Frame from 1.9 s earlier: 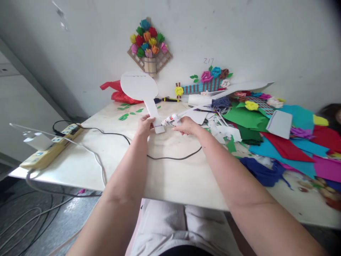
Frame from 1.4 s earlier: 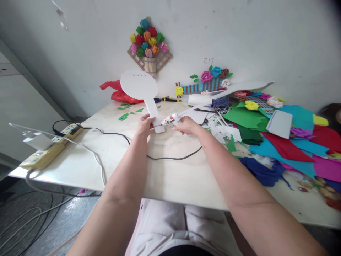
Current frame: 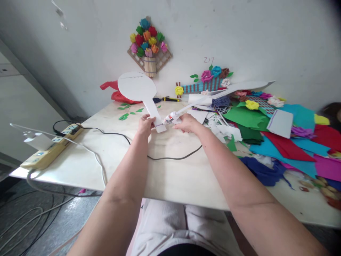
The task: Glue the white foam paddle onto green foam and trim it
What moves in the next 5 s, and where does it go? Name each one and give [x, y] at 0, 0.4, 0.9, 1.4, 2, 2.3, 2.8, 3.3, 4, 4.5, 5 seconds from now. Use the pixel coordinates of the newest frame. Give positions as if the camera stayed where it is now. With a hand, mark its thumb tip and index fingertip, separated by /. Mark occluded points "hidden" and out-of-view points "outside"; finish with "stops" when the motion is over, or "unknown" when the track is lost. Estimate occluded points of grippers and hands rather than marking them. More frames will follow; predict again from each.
white hot glue gun: [173, 117] [173, 117] [172, 117] [178, 111] [174, 114] [174, 114] [174, 114] [178, 111] [176, 113] stops
right hand: [174, 128]/[176, 127] [174, 128]/[176, 127] [174, 128]/[176, 127] [178, 123]/[180, 122] [174, 126]/[176, 124] [174, 126]/[176, 124] [174, 127]/[176, 124] [175, 123]/[178, 123] [175, 126]/[176, 123] stops

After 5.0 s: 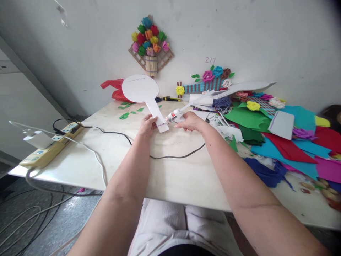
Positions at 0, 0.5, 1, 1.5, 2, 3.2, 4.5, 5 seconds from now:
white foam paddle: [143, 93] [143, 93] [144, 93] [144, 93] [145, 92] [142, 85] [145, 88] [146, 88]
left hand: [158, 118]/[156, 115] [158, 118]/[156, 115] [158, 118]/[156, 115] [158, 118]/[156, 115] [159, 118]/[157, 115] [162, 116]/[161, 113] [164, 119]/[163, 117] [163, 120]/[164, 116]

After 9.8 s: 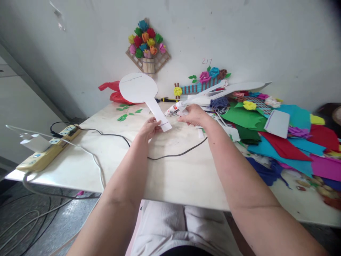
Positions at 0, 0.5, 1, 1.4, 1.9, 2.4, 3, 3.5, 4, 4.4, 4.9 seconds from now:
white hot glue gun: [178, 107] [179, 108] [178, 110] [177, 112] [176, 112] [175, 113] [175, 114] [175, 114] [175, 114] [174, 114] [175, 110]
right hand: [179, 120]/[181, 119] [179, 121]/[181, 120] [178, 123]/[180, 122] [178, 125]/[179, 123] [177, 125]/[179, 123] [177, 126]/[179, 125] [177, 127]/[179, 125] [177, 127]/[179, 125] [177, 127]/[178, 125] [177, 127]/[178, 124] [177, 124]/[179, 122]

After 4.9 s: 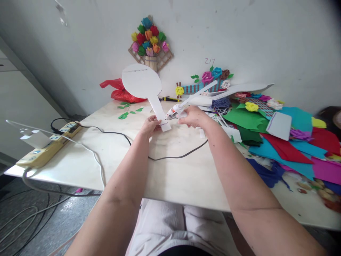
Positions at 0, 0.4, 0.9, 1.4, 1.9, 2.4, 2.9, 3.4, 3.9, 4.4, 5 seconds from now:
white foam paddle: [145, 87] [146, 85] [144, 80] [146, 87] [148, 86] [149, 87] [150, 88] stops

